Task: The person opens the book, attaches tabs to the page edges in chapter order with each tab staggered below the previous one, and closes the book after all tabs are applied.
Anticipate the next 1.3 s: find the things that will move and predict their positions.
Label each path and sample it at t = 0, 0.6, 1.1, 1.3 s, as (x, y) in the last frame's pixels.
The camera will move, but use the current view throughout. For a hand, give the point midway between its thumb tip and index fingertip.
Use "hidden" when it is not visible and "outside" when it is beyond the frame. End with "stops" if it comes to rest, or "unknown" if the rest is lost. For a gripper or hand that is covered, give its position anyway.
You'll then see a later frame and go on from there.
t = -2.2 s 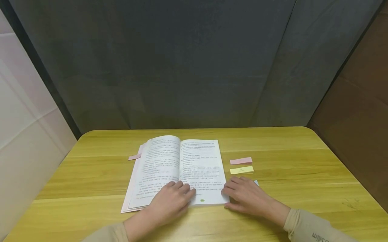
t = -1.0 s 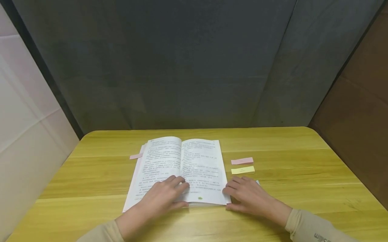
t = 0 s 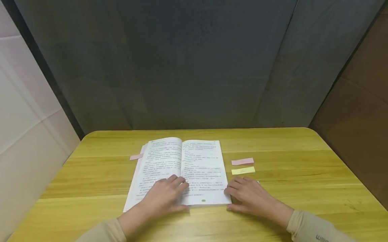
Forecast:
left hand: (181, 197) (186, 200) (179, 196) (173, 192)
right hand: (218, 200) (218, 198) (216, 187) (215, 191)

